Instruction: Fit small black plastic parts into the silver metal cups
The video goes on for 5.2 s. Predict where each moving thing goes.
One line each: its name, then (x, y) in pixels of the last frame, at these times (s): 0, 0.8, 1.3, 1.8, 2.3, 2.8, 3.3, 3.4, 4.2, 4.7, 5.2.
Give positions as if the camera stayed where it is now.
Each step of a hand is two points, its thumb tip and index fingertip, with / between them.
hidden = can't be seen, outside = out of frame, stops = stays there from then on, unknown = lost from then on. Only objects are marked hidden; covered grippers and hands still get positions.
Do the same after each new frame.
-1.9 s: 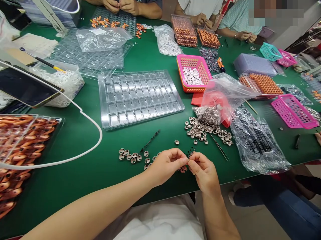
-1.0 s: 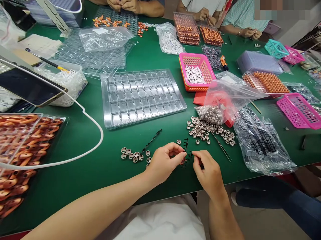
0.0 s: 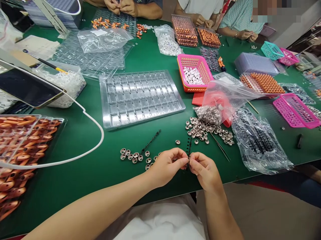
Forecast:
black plastic sprue with small parts: (189, 153) (186, 150) (185, 149) (195, 152) (193, 156) (195, 153) (190, 151) (190, 152) (188, 151) (184, 146) (184, 145)
left hand: (191, 160)/(188, 162) (189, 154)/(185, 158) (186, 154)/(184, 155) (187, 153)/(187, 155) (172, 141)/(171, 145) (175, 141)/(175, 148) (191, 162)/(188, 161) (190, 162)/(188, 161) (191, 159)/(186, 159) (187, 153)/(183, 154) (187, 153)/(182, 153)
right hand: (191, 159)/(190, 163) (193, 159)/(192, 163) (191, 161)/(189, 161) (194, 158)/(193, 162) (195, 159)/(193, 163) (194, 159)/(193, 162) (192, 159)/(192, 165) (192, 160)/(191, 164) (193, 160)/(192, 166) (196, 158)/(192, 160) (198, 155)/(196, 157)

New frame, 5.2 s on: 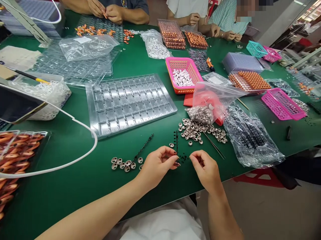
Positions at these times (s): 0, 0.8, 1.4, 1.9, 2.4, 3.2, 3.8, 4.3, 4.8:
black plastic sprue with small parts: (177, 148) (172, 145) (178, 151) (181, 153) (183, 159) (178, 150) (176, 146) (178, 146) (181, 153)
left hand: (180, 156)/(176, 156) (178, 153)/(175, 153) (178, 160)/(178, 157) (179, 161)/(181, 159) (185, 165)/(180, 162) (183, 158)/(177, 156) (181, 157)/(176, 155) (181, 158)/(178, 156) (180, 163)/(180, 159)
right hand: (193, 157)/(191, 159) (192, 165)/(186, 167) (182, 162)/(181, 161) (182, 161)/(183, 164) (184, 166)/(185, 168) (187, 159)/(187, 164) (187, 160)/(187, 165) (187, 162)/(184, 162) (184, 162)/(184, 166)

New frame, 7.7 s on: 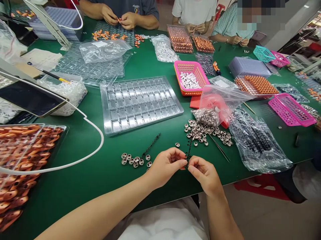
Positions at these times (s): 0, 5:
black plastic sprue with small parts: (189, 153) (181, 146)
left hand: (191, 162)/(186, 160) (182, 151)/(179, 151)
right hand: (190, 166)/(191, 171) (217, 166)/(211, 161)

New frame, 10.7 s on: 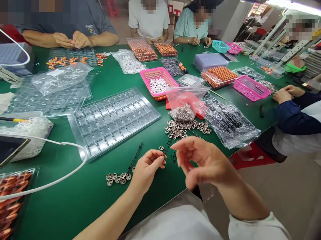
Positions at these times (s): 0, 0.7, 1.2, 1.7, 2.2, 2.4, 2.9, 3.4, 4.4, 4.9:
black plastic sprue with small parts: hidden (171, 151) (177, 158) (169, 149) (154, 147) (157, 149) (168, 149) (168, 152) (163, 151) (167, 150)
right hand: (192, 185)/(176, 149) (193, 156)/(194, 163) (189, 161)/(184, 152) (181, 155)/(178, 153) (172, 163)/(172, 159) (172, 164)/(172, 166) (171, 161)/(173, 163) (171, 162)/(172, 165) (176, 157)/(175, 160) (176, 158)/(176, 159)

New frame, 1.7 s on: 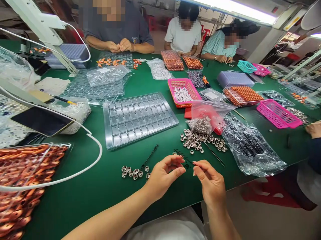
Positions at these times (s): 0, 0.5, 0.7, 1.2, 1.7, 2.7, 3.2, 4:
black plastic sprue with small parts: (185, 158) (173, 152) (174, 155) (184, 157) (184, 161) (179, 158) (182, 159) (185, 166)
left hand: (184, 168)/(183, 159) (179, 161)/(177, 163) (180, 163)/(177, 165) (185, 169)/(182, 168) (186, 168)/(183, 170) (182, 163)/(179, 167) (181, 166)/(181, 168) (187, 170)/(183, 173)
right hand: (196, 168)/(194, 165) (186, 173)/(186, 169) (185, 174)/(185, 177) (185, 170)/(186, 174) (186, 172)/(186, 175) (189, 168)/(187, 171) (189, 169)/(189, 170) (186, 172)/(187, 176)

